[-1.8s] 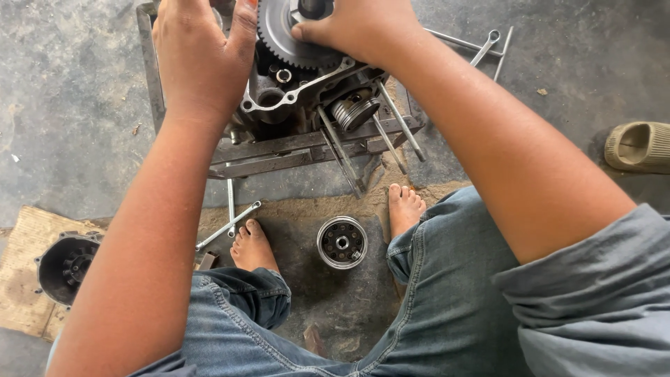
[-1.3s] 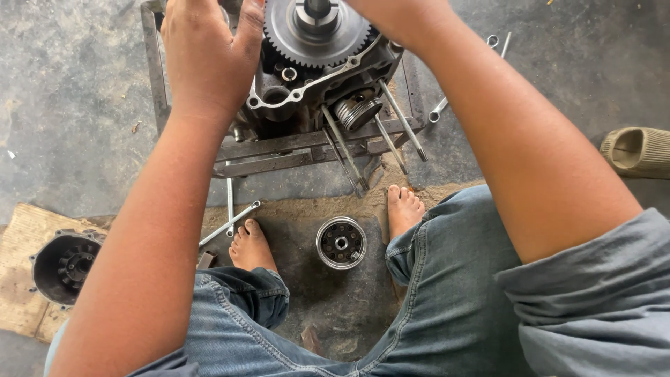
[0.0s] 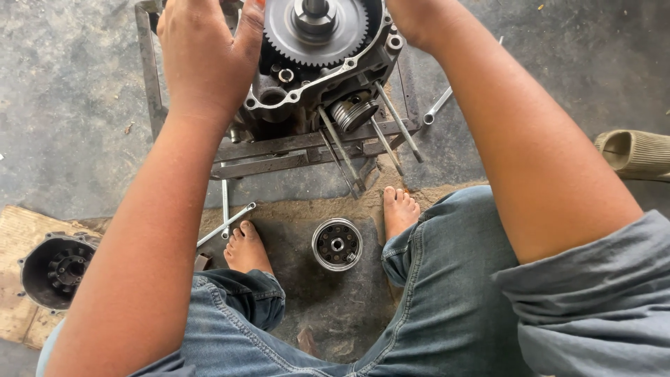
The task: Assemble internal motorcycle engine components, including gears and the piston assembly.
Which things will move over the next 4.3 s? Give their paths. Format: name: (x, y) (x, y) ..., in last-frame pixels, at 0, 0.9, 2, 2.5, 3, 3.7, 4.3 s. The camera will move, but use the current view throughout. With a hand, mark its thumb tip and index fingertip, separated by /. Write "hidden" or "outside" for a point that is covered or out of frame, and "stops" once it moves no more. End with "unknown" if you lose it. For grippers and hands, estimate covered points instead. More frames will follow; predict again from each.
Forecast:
round steel flywheel rotor: (337, 245) (337, 245) (337, 245) (349, 226) (347, 259) outside outside
large toothed steel gear: (315, 22) (310, 23) hidden hidden hidden (344, 19) (344, 19)
right hand: outside/(379, 16) (305, 37)/(328, 12) unknown

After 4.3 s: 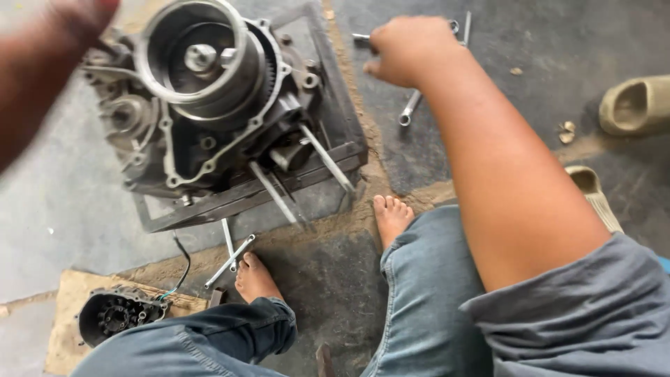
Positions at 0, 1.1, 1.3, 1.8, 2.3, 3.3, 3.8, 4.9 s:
round steel flywheel rotor: (201, 61) (205, 76) (195, 72) (201, 75) (223, 55) (224, 68) (188, 81) (186, 76)
left hand: (153, 35)/(159, 34) (40, 204)/(33, 200) (30, 195)/(24, 192) (66, 204)/(59, 198) (62, 190)/(29, 176) (114, 174)/(82, 164) (119, 182)/(95, 171) (139, 175)/(114, 163)
right hand: (366, 83)/(378, 61) (229, 9)/(264, 8) (234, 36)/(270, 46) (258, 73)/(286, 68) outside/(291, 10) outside outside/(286, 18) (239, 39)/(274, 65)

